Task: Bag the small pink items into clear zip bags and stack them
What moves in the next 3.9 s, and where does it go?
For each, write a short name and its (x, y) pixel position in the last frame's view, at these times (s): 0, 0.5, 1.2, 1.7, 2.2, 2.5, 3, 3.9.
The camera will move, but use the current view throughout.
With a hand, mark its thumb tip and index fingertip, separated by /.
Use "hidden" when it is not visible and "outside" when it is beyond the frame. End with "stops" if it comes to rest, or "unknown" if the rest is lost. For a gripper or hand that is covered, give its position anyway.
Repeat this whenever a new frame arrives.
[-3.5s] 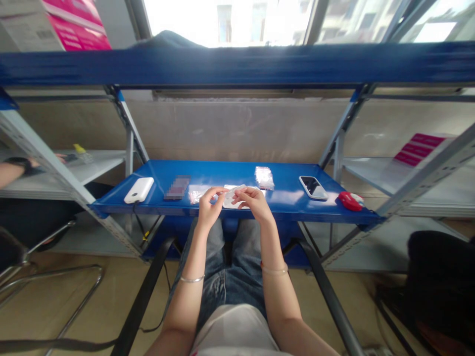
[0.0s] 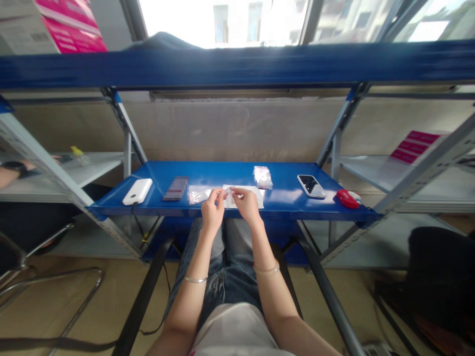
clear zip bag: (229, 199) (226, 201) (226, 201) (219, 197) (216, 197) (217, 197) (218, 200) (228, 201)
left hand: (223, 194)/(225, 191) (237, 208)/(227, 185) (237, 211)/(231, 193) (229, 201)/(222, 187) (224, 199)/(217, 189) (226, 199)/(221, 189) (225, 199)/(221, 191) (235, 204)/(231, 193)
right hand: (234, 195)/(229, 190) (227, 198)/(225, 196) (237, 199)/(232, 198) (243, 195)/(239, 190) (240, 199)/(237, 192) (250, 198)/(245, 191) (246, 196)/(246, 194) (237, 188)/(237, 190)

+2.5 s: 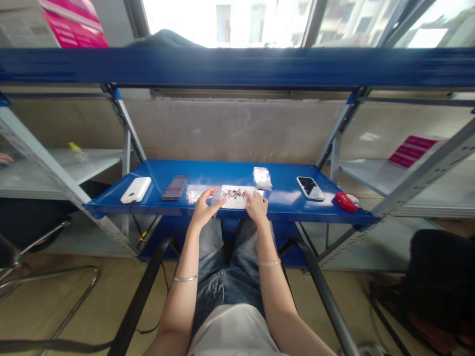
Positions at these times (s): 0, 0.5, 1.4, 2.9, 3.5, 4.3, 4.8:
clear zip bag: (217, 198) (218, 201) (228, 202) (221, 203) stops
left hand: (226, 199)/(221, 190) (225, 200)/(221, 191) (235, 205)/(231, 193) (228, 202)/(225, 192) (225, 201)/(223, 193) stops
right hand: (249, 199)/(245, 192) (246, 197)/(245, 195) (237, 189)/(237, 190) (237, 187)/(233, 186) (245, 192)/(244, 192) (229, 186)/(228, 187) (244, 191)/(243, 191)

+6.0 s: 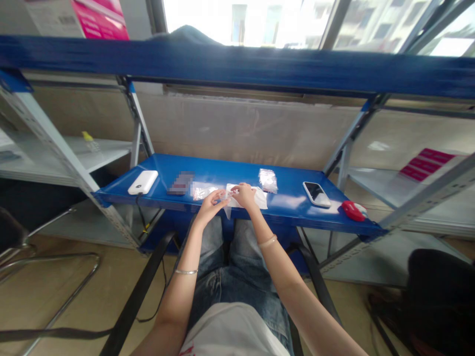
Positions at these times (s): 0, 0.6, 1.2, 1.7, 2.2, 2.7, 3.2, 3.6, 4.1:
right hand: (231, 193)/(231, 191) (235, 193)/(235, 194) (229, 184)/(230, 185) (231, 192)/(230, 192) (227, 185)/(227, 186) (226, 198)/(226, 188) (238, 191)/(236, 193) (242, 194)/(242, 195) (244, 194)/(244, 195)

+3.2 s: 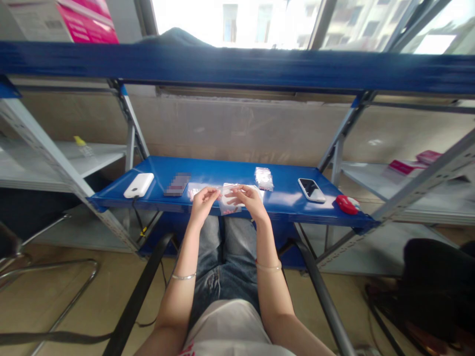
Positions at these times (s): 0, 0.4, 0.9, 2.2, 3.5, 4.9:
left hand: (220, 191)/(218, 193) (222, 192)/(221, 193) (223, 192)/(222, 193) (229, 194)/(229, 195) (232, 195)/(232, 196) (225, 189)/(226, 191)
right hand: (234, 190)/(232, 192) (238, 192)/(238, 194) (240, 192)/(240, 194) (238, 194)/(237, 195) (236, 196)/(235, 195) (238, 203)/(235, 200)

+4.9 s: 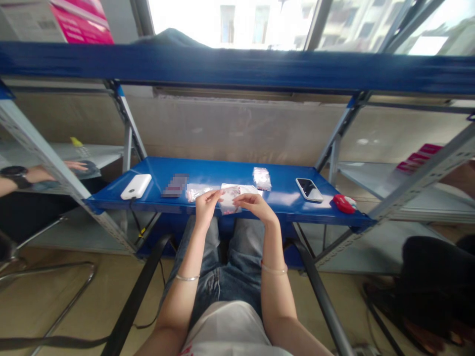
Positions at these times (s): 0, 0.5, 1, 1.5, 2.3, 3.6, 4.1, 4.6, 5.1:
clear zip bag: (229, 200) (251, 182) (261, 180) stops
clear zip bag: hidden (200, 192) (200, 192) (200, 192) (202, 194) (230, 195) stops
left hand: (223, 190)/(224, 192) (232, 200)/(230, 194) (226, 206)/(227, 202) (207, 198)/(208, 194) (194, 200)/(193, 199) (227, 193)/(229, 191) (230, 196)/(233, 191) (231, 196)/(232, 194) (226, 192)/(226, 195)
right hand: (236, 203)/(233, 201) (259, 187)/(257, 183) (267, 186)/(270, 177) (267, 186)/(272, 177) (204, 206)/(202, 201) (231, 194)/(226, 196) (231, 190)/(226, 199) (233, 191)/(231, 197) (228, 190)/(229, 198)

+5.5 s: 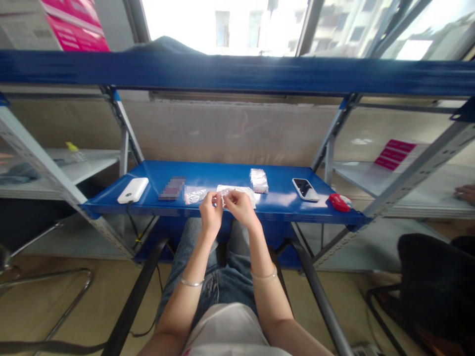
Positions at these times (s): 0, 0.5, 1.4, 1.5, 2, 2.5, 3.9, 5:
clear zip bag: (223, 198) (222, 189) (225, 201) (225, 202) (213, 198) (209, 199) stops
left hand: (219, 194)/(220, 197) (217, 194)/(218, 193) (230, 211)/(229, 192) (233, 211)/(229, 193) (225, 201)/(216, 189) (218, 197)/(211, 189) stops
right hand: (224, 196)/(227, 205) (224, 193)/(221, 192) (227, 205)/(225, 195) (229, 200)/(226, 197) (244, 193)/(242, 191) (223, 189)/(224, 189) (221, 189)/(221, 188) (217, 183)/(217, 184)

